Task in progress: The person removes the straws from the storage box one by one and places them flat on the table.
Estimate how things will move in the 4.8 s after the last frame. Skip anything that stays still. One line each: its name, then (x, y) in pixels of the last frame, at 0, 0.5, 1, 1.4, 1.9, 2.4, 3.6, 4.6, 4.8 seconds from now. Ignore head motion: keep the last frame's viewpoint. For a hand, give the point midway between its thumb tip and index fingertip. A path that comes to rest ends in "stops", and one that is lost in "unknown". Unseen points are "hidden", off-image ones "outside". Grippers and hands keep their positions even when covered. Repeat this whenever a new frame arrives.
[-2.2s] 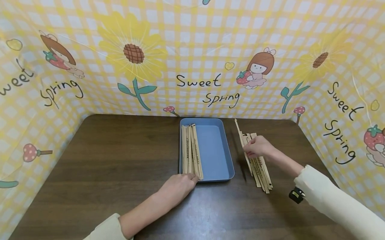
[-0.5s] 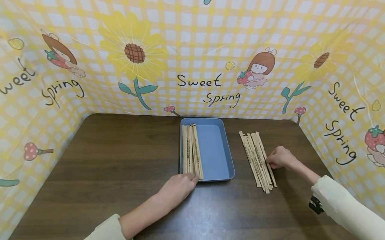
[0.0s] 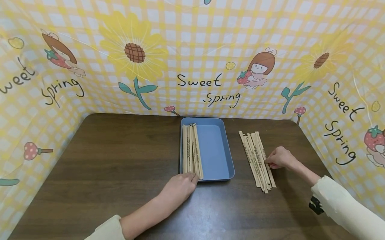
paper-wrapped straw: (198, 151) (198, 151) (198, 151) (198, 151) (198, 151) (197, 152) (197, 152) (229, 147) (235, 148)
right hand: (258, 162) (259, 155) (231, 148) (206, 149) (195, 153) (191, 155) (191, 154) (221, 149) (228, 149)

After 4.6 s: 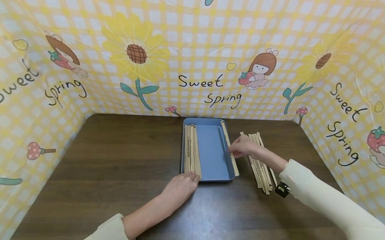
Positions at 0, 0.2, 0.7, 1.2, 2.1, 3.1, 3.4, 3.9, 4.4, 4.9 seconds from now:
paper-wrapped straw: (230, 148) (236, 148) (254, 150) (265, 154) (265, 158) stops
right hand: (222, 150) (229, 150) (246, 153) (257, 157) (258, 160) (244, 153) (235, 150) (218, 152) (206, 156) (198, 158)

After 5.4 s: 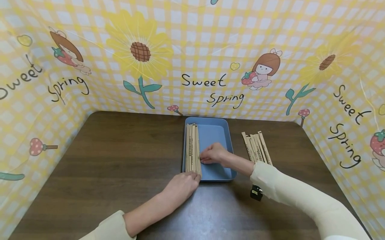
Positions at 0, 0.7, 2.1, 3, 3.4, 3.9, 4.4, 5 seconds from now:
paper-wrapped straw: (198, 151) (198, 150) (199, 150) (205, 150) (214, 150) (228, 149) (241, 151) (251, 155)
right hand: (194, 155) (191, 156) (195, 156) (200, 154) (209, 154) (221, 152) (234, 154) (245, 158)

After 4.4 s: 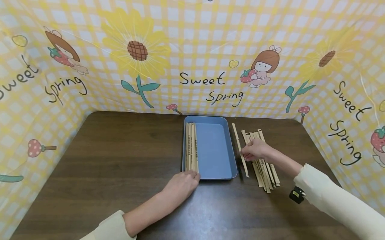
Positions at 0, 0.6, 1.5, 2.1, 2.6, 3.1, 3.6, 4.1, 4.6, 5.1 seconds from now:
paper-wrapped straw: (240, 149) (250, 154) (253, 157) stops
left hand: (187, 177) (187, 177) (187, 178) (188, 177) (187, 178) (188, 178) (188, 178) (188, 178) (189, 178) (189, 154)
right hand: (234, 153) (244, 156) (246, 159) (247, 159) (243, 149) (226, 155) (215, 173) (219, 176) stops

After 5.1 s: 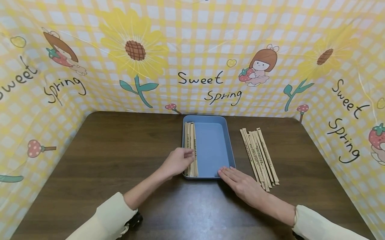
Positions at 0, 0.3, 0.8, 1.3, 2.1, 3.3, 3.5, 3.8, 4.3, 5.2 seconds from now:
paper-wrapped straw: hidden (195, 149) (195, 150) (198, 149) (203, 147) (201, 149) (200, 146) (197, 143) (180, 144) (156, 153)
paper-wrapped straw: hidden hidden hidden (199, 149) (206, 147) (208, 149) stops
paper-wrapped straw: hidden hidden hidden (199, 150) (205, 149) stops
left hand: (188, 154) (186, 149) (188, 148) (190, 150) (193, 143) (193, 143) (193, 141) (190, 136) (175, 136) (152, 145)

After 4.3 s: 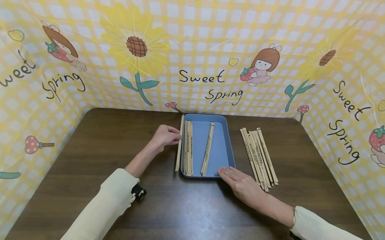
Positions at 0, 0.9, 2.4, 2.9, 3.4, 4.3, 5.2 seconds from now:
paper-wrapped straw: (180, 143) (156, 151) (150, 150) stops
left hand: (175, 135) (152, 143) (150, 139) (173, 136) (190, 140) (200, 150) (195, 146)

